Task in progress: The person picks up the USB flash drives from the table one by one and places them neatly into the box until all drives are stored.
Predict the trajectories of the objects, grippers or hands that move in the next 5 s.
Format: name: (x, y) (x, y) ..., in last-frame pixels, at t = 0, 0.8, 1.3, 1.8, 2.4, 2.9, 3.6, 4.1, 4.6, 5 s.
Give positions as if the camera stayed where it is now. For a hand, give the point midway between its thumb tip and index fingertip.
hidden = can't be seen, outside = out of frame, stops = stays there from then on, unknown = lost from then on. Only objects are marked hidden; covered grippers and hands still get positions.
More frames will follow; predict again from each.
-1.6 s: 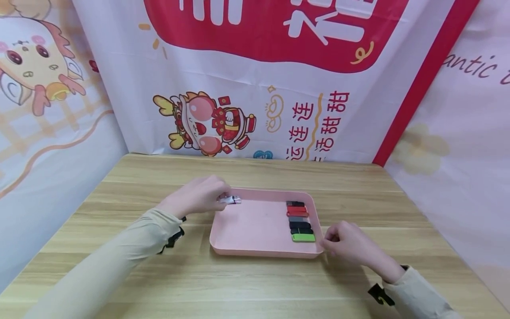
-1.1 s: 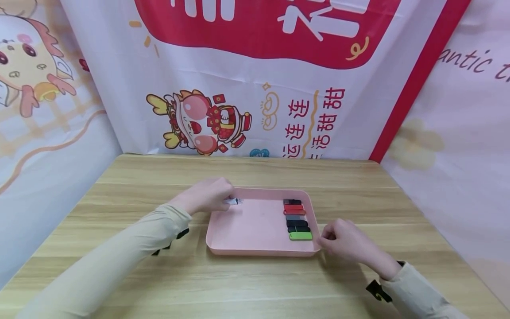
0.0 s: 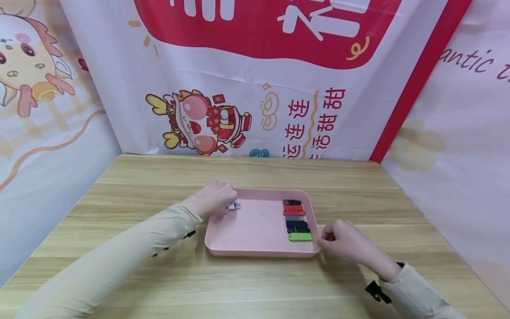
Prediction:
left hand: (225, 206) (223, 203) (223, 202) (223, 201) (214, 196) (172, 206) (164, 216) (164, 216) (163, 219) (161, 221)

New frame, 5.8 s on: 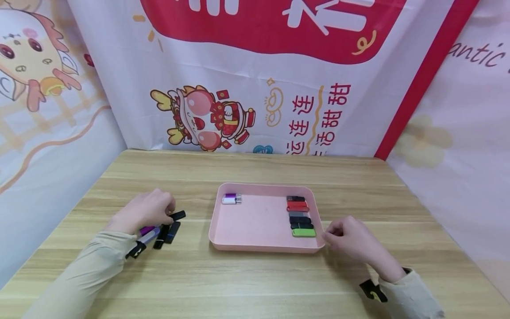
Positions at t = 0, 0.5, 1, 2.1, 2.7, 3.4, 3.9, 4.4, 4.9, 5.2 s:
black USB flash drive: (176, 216) (176, 217) (177, 214) (179, 210) (184, 203) (201, 196) (215, 195) (226, 198) (232, 200) (234, 202)
left hand: (165, 218) (168, 218) (170, 217) (171, 215) (176, 210) (195, 202) (211, 200) (222, 202) (227, 202) (229, 206)

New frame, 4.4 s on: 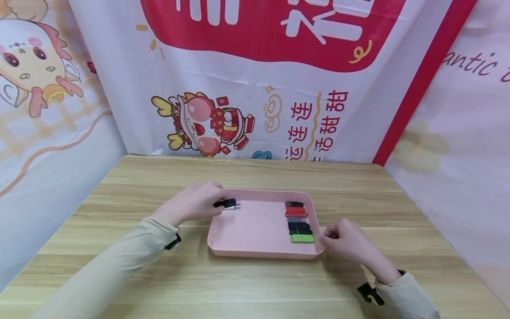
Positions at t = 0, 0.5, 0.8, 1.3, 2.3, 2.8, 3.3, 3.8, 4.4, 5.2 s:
black USB flash drive: (226, 203) (231, 205) (233, 207) (236, 211) (234, 211) stops
left hand: (221, 206) (226, 207) (228, 210) (229, 212) (228, 210) (227, 209) (220, 206) (197, 200) (164, 210) (150, 221)

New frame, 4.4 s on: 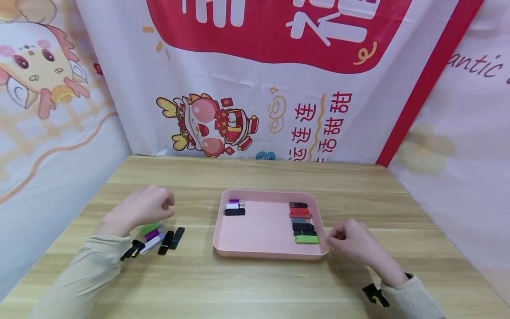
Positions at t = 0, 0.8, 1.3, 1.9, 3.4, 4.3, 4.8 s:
green uncapped USB flash drive: (151, 228) (151, 228) (151, 228) (150, 229) (151, 227) (162, 215) (190, 202)
left hand: (170, 210) (156, 221) (150, 224) (151, 225) (150, 227) (153, 218) (180, 205)

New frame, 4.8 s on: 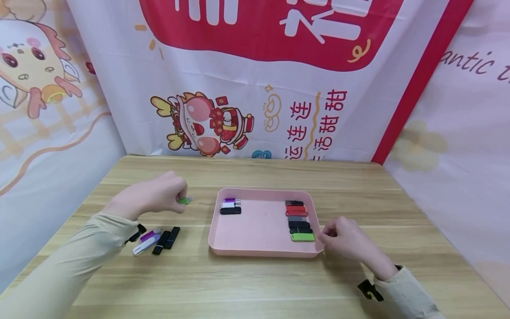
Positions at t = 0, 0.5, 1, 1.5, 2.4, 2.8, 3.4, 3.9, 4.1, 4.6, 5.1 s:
green uncapped USB flash drive: (184, 201) (213, 199) (229, 205) (233, 212) (233, 217) (233, 218) (232, 217) (227, 217) stops
left hand: (174, 204) (205, 203) (221, 210) (227, 215) (227, 216) (225, 217) (225, 214) (212, 204) (193, 202) (162, 213) (147, 230)

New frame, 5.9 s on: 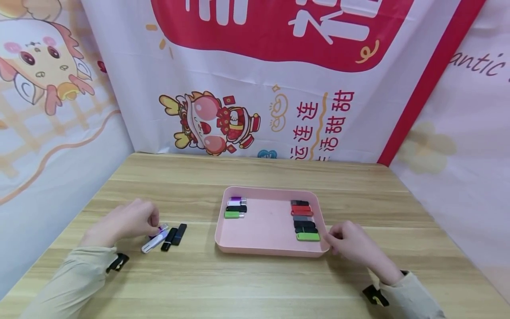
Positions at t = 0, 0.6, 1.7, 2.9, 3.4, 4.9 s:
purple USB flash drive: (156, 231) (156, 230) (159, 226) (173, 219) (190, 211) (233, 212)
left hand: (154, 230) (150, 233) (150, 230) (171, 225) (186, 217) (225, 215)

